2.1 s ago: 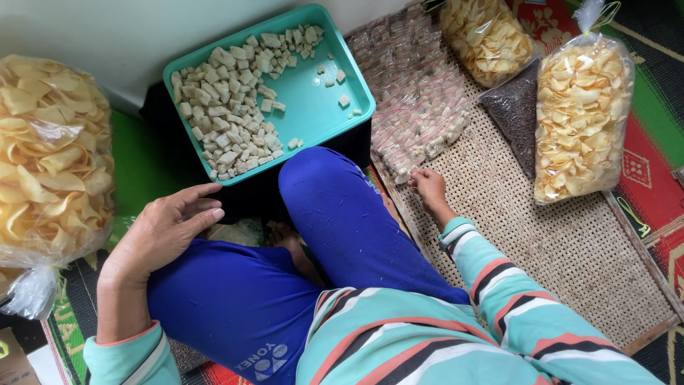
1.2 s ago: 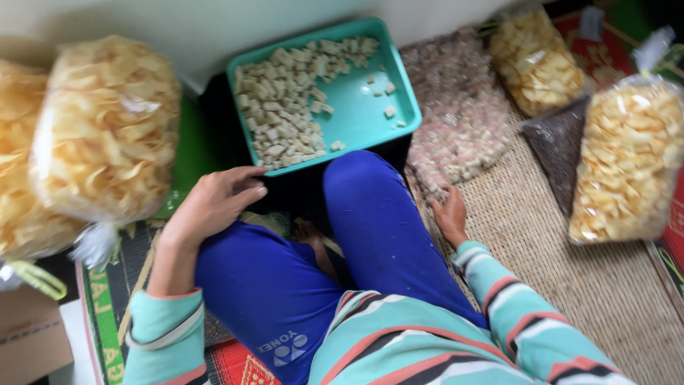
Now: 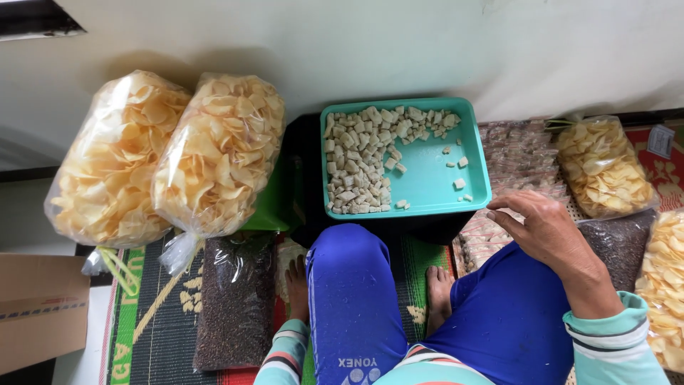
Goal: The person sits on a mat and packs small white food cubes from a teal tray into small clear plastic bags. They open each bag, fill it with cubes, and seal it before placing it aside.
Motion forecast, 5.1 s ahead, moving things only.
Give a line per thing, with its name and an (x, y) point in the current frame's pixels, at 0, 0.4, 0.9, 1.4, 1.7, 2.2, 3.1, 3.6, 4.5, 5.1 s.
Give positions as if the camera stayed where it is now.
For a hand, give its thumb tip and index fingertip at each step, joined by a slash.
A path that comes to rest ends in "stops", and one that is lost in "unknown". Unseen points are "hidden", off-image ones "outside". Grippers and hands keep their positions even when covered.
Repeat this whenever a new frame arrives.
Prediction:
bunch of small clear zip bags: (315, 242) (315, 242) (315, 242) (315, 242) (315, 242) (305, 256) (304, 252) (307, 254) (300, 256) (281, 247)
left hand: (316, 272)/(311, 254) (313, 266)/(307, 251) (312, 259)/(305, 248) (298, 267)/(289, 253) (301, 266)/(286, 256) (287, 269)/(291, 269) (285, 249)/(282, 229) (308, 245)/(292, 239) (280, 251)/(285, 246) (265, 259)/(271, 259)

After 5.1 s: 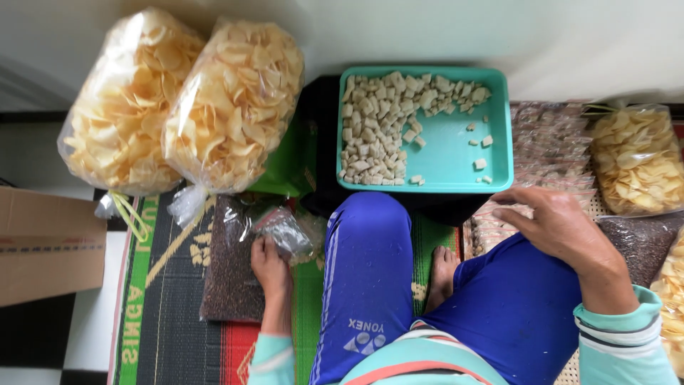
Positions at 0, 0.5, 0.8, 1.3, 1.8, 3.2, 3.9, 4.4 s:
bunch of small clear zip bags: (282, 231) (405, 77) (481, 32) (473, 50) (489, 50) (488, 47) (425, 63) (391, 72)
left hand: (268, 239)/(274, 239) (380, 82)/(388, 85) (469, 48)/(480, 60) (450, 51)/(448, 49) (444, 58)/(458, 64) (470, 61)/(471, 62) (403, 61)/(400, 59) (373, 67)/(359, 50)
right hand: (498, 212)/(495, 202) (419, 134)/(427, 80) (474, 74)/(471, 56) (478, 81)/(474, 67) (464, 95)/(475, 67) (491, 79)/(486, 74) (540, 48)/(544, 43) (534, 50)/(536, 43)

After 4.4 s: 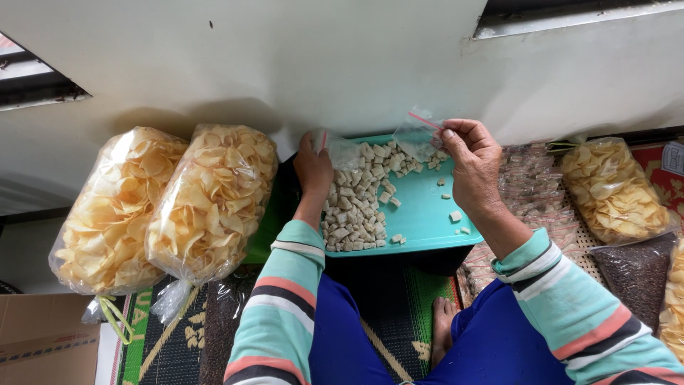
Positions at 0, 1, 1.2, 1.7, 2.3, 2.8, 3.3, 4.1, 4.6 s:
single small clear zip bag with red strip: (418, 134) (408, 183) (407, 178) (399, 157) (397, 172) stops
left hand: (322, 147)/(308, 133) (402, 182)/(401, 178) (399, 174)/(397, 173) (400, 163)/(399, 164) (400, 165)/(400, 168) (399, 167)/(398, 171) (400, 160)/(401, 171) (393, 159)/(400, 171) (392, 158)/(399, 173)
right hand: (445, 129)/(445, 123) (408, 161)/(402, 149) (410, 156)/(415, 142) (401, 170)/(403, 160) (402, 169)/(399, 169) (394, 177)/(397, 168) (404, 168)/(398, 169) (400, 169)/(397, 171) (396, 174)/(399, 169)

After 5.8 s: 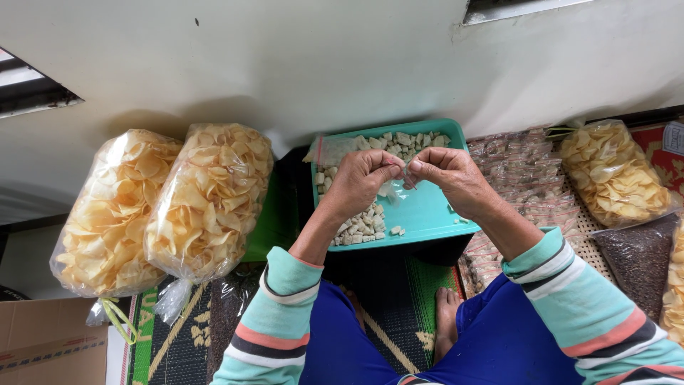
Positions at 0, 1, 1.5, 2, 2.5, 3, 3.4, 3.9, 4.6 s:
single small clear zip bag with red strip: (398, 179) (401, 176) (401, 175) (407, 169) stops
left hand: (403, 164)/(409, 164) (398, 174)/(403, 121) (399, 168)/(408, 136) (408, 161)/(405, 160) (407, 162)/(412, 165) (408, 161)/(413, 165) (406, 163)/(410, 163) stops

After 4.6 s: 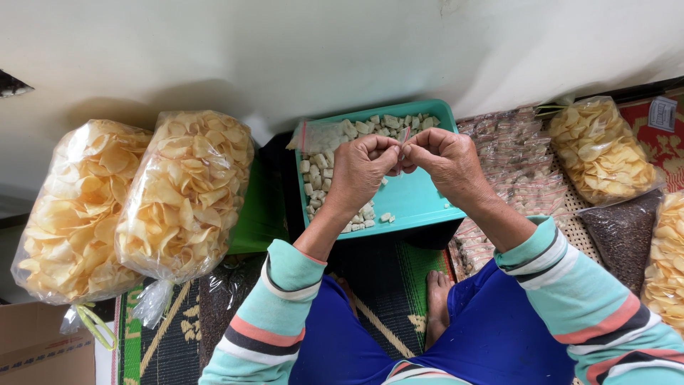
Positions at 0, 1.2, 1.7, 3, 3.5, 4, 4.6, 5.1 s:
single small clear zip bag with red strip: (401, 155) (398, 152) (394, 149) (389, 157) (394, 164) (394, 167) (392, 169) (378, 156)
left hand: (399, 148)/(403, 145) (398, 146)/(399, 145) (384, 140)/(386, 142) (377, 156)/(379, 149) (386, 161)/(387, 157) (389, 159)/(387, 161) (390, 163)/(386, 162) (367, 153)/(365, 152)
right hand: (403, 148)/(403, 153) (399, 147)/(401, 151) (403, 147)/(403, 155) (402, 172)/(404, 168) (401, 182)/(403, 175) (400, 191)/(405, 178) (397, 188)/(408, 190) (395, 164)/(390, 155)

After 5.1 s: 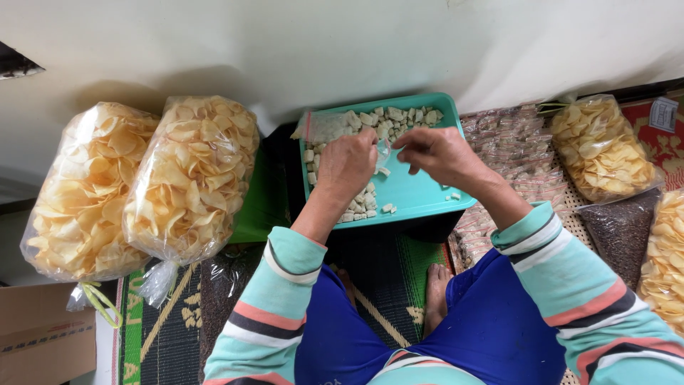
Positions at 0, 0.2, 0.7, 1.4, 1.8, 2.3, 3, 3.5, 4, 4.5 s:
small white food cube: hidden hidden (381, 171) (395, 138) (384, 149) hidden hidden hidden hidden hidden
small white food cube: (388, 207) (388, 207) (388, 207) (388, 207) (388, 207) (388, 207) (405, 185) (401, 138) (406, 134) (398, 140)
left hand: (372, 148)/(370, 147) (362, 145)/(363, 145) (353, 142)/(356, 142) (373, 146)/(375, 149) (377, 145)/(379, 147) (368, 140)/(373, 140) (369, 144)/(372, 143) (379, 149)/(379, 147) (381, 147)/(381, 148) (376, 143)/(381, 145)
right hand: (401, 159)/(395, 150) (400, 170)/(408, 165) (385, 192)/(382, 179) (398, 140)/(402, 124) (390, 146)/(387, 143) (402, 173)/(401, 157) (406, 190)/(403, 186) (403, 147)/(403, 128) (402, 144)/(404, 126) (396, 146)/(396, 129)

